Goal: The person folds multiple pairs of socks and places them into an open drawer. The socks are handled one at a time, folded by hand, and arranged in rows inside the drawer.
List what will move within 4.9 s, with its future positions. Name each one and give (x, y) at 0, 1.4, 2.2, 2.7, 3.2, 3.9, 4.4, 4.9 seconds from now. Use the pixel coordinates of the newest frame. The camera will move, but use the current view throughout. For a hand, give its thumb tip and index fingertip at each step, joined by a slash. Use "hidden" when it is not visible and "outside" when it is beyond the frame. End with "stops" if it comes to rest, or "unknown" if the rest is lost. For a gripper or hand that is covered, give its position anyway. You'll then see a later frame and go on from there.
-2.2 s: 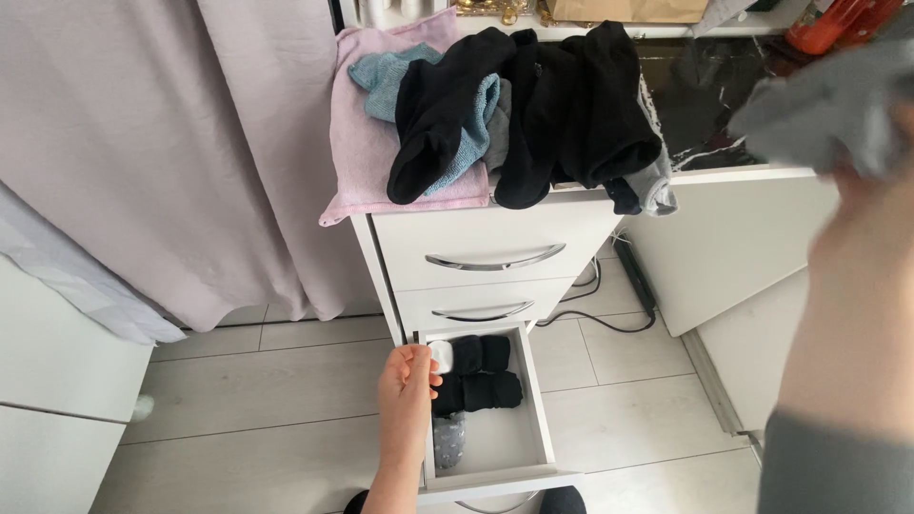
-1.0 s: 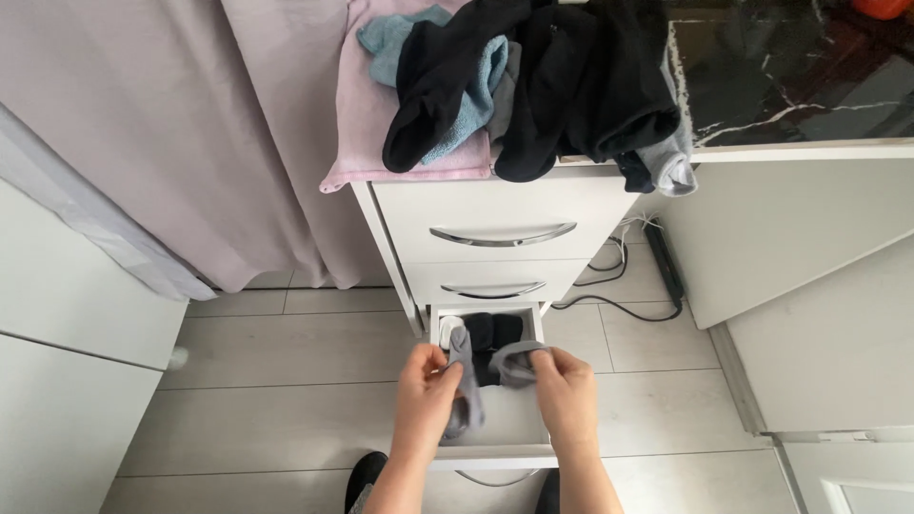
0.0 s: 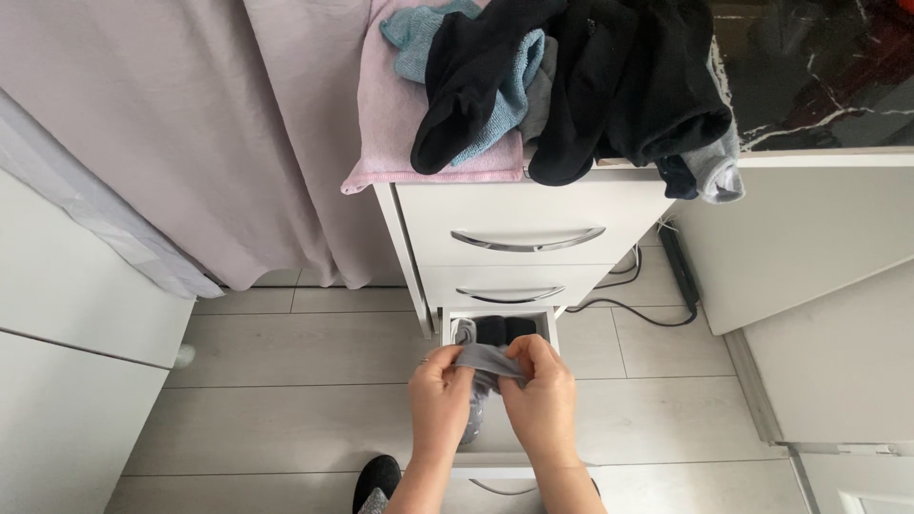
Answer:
light gray pair of socks: (486, 366) (486, 393) (508, 402) (503, 410) (495, 415) stops
black pair of socks: (517, 71) (517, 71) (517, 71) (517, 71) (517, 71) (517, 71) (517, 71) outside
left hand: (469, 358)/(478, 357) (475, 345)/(460, 382) (447, 345)/(466, 352) (440, 351)/(459, 361) (440, 348)/(461, 358) (432, 343)/(452, 349) stops
right hand: (515, 384)/(509, 362) (512, 358)/(499, 362) (506, 400)/(523, 390) (504, 415)/(511, 412) (508, 388)/(516, 382) (544, 200)/(565, 133) (481, 153)/(481, 177) outside

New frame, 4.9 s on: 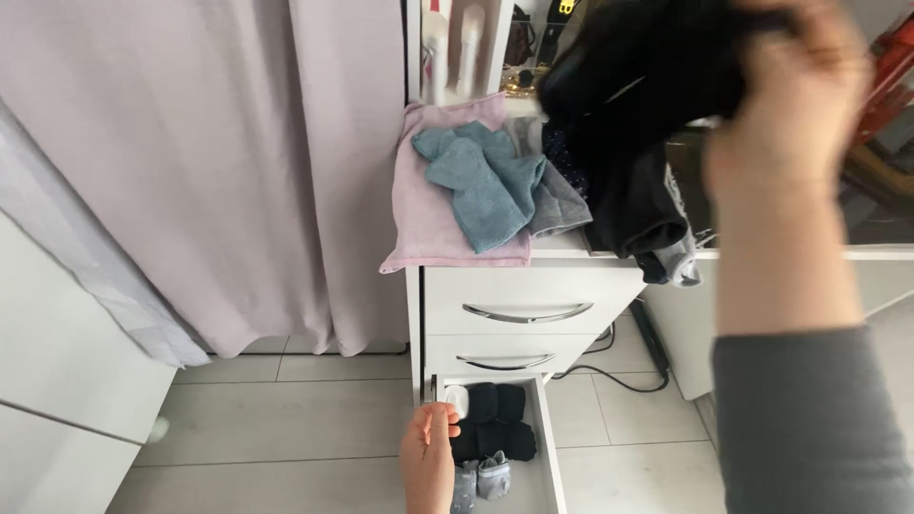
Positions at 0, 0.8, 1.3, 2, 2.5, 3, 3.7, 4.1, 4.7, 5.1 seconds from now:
black pair of socks: (650, 69) (491, 442) (498, 447) (493, 445) (497, 418) (487, 457) (488, 458) (502, 459) (509, 446) (513, 453)
left hand: (436, 408)/(456, 414) (467, 394)/(474, 447) (510, 455)/(507, 445) (495, 429)/(484, 418) (489, 441)/(477, 439) (492, 434)/(483, 433) (508, 436)/(500, 435) (518, 486)/(508, 473) (510, 484)/(479, 476) (501, 484)/(495, 480)
right hand: (738, 61)/(749, 4) (522, 501)/(512, 511) (526, 413)/(520, 399) (528, 408)/(495, 404) (522, 416)/(527, 405) (513, 431)/(494, 411) (495, 421)/(493, 424) (523, 394)/(515, 410) (541, 387)/(530, 409) (567, 386)/(548, 398)

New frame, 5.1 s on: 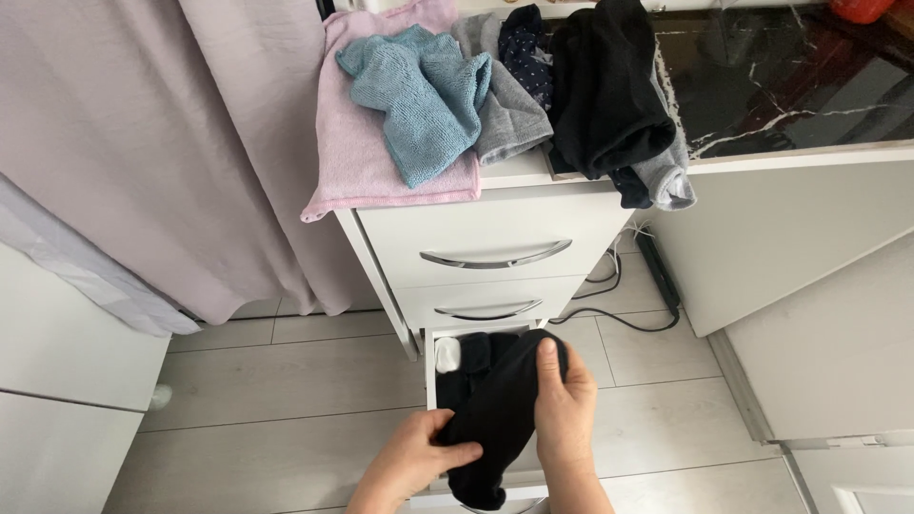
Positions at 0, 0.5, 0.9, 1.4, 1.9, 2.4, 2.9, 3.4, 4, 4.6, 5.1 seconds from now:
black pair of socks: (498, 414) (479, 411) (476, 421) (452, 434) (454, 426) (459, 436) (470, 435) (469, 436) (458, 438) (499, 400) (491, 395)
left hand: (479, 449)/(474, 444) (451, 436)/(456, 402) (485, 421)/(479, 430) (442, 390)/(449, 408) (450, 388)/(444, 418) (441, 389)/(456, 398) (472, 431)/(468, 430) (464, 420)/(471, 403) (441, 380)/(456, 410) (442, 426)/(459, 417) (482, 417)/(485, 398)
right hand: (548, 342)/(528, 356) (518, 355)/(530, 353) (479, 374)/(493, 368) (442, 411)/(460, 409) (467, 376)/(473, 413) (439, 425)/(448, 398) (470, 395)/(490, 387) (471, 395)/(468, 393) (459, 403)/(456, 387) (522, 353)/(528, 346) (508, 353)/(512, 340)

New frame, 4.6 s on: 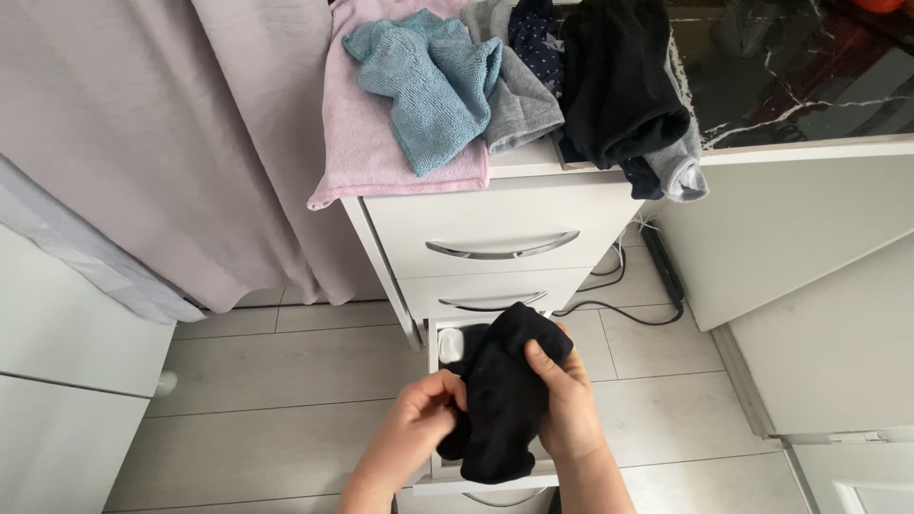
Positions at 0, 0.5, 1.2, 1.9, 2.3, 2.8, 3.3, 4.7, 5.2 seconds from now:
black pair of socks: (506, 393) (498, 388) (498, 395) (453, 389) (461, 388) (447, 373) (444, 392) (465, 389) (524, 388)
left hand: (448, 417)/(465, 409) (489, 409)/(492, 390) (464, 435)/(436, 437) (427, 374)/(437, 367) (430, 367)/(433, 346) (431, 368)/(423, 352) (421, 371)/(425, 352) (451, 362)/(425, 404) (428, 359)/(444, 361)
right hand: (530, 345)/(535, 339) (515, 346)/(520, 333) (530, 341)/(545, 310) (483, 401)/(458, 373) (472, 384)/(466, 372) (469, 401)/(459, 376) (483, 403)/(458, 388) (463, 379)/(455, 377) (535, 392)/(541, 390)

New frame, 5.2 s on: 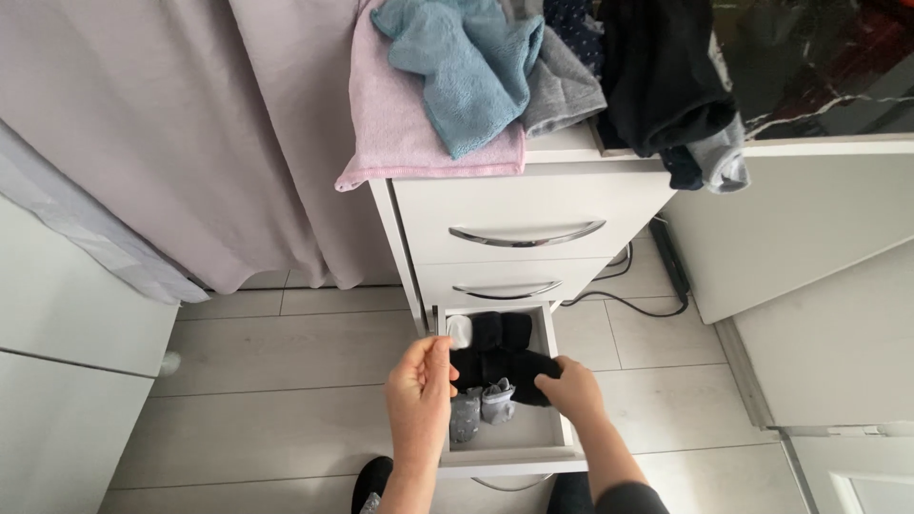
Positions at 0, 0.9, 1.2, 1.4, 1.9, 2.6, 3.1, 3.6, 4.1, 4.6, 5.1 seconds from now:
black pair of socks: (531, 377) (526, 418) stops
black pair of long socks: (665, 74) (665, 74) (665, 74) (665, 74) (665, 74) outside (653, 278) (489, 390) (501, 387) (506, 381) (535, 355)
left hand: (444, 344)/(458, 347) (440, 342)/(456, 349) (441, 345)/(459, 350) (441, 345)/(459, 350) (437, 347)/(453, 350) (441, 340)/(455, 348) (427, 338)/(461, 332) (502, 382)/(496, 334) (520, 393)/(518, 359) (506, 381)/(510, 381) (447, 377)/(448, 365)
right hand: (543, 381)/(548, 380) (546, 414)/(541, 417) (515, 421)/(522, 420) (521, 442)/(522, 439) (526, 319)/(531, 323) outside (770, 247)/(781, 235) (549, 341)/(537, 325) (532, 350)/(522, 340) (556, 333)/(538, 352) (639, 331)/(621, 323)

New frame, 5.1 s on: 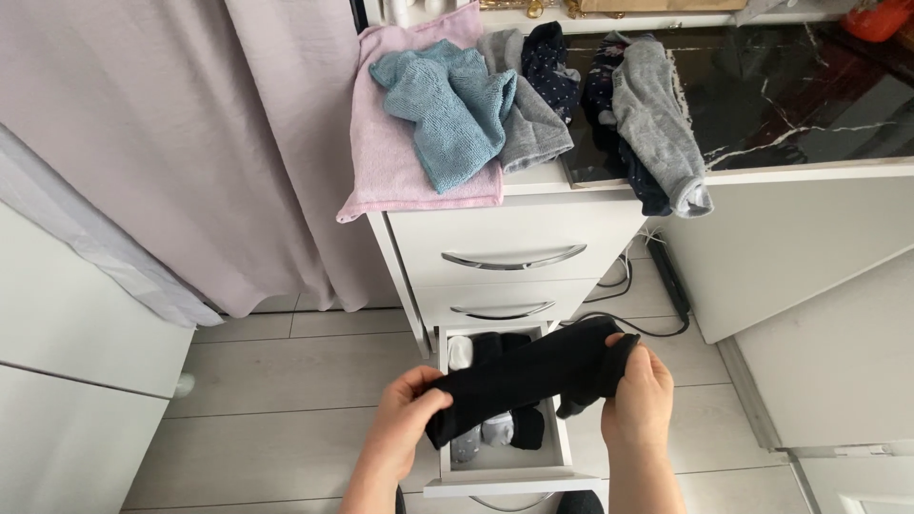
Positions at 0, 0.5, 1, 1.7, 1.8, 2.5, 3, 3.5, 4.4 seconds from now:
black pair of long socks: (528, 376) (478, 385) (474, 377) (476, 401) (476, 397) (473, 418) (479, 429) (487, 403) (490, 449)
left hand: (446, 398)/(447, 386) (462, 383)/(472, 375) (456, 373)/(464, 366) (452, 367)/(462, 350) (454, 367)/(461, 378) (461, 372)/(481, 374) (470, 373)/(457, 405) (467, 366)/(468, 398) (442, 362)/(452, 368)
right hand: (629, 351)/(612, 344) (541, 358)/(529, 340) (498, 404)/(484, 363) (491, 410)/(494, 409) (497, 408)/(491, 402) (484, 409)/(482, 405) (493, 403)/(493, 405) (462, 434)/(471, 380) (507, 455)/(496, 431)

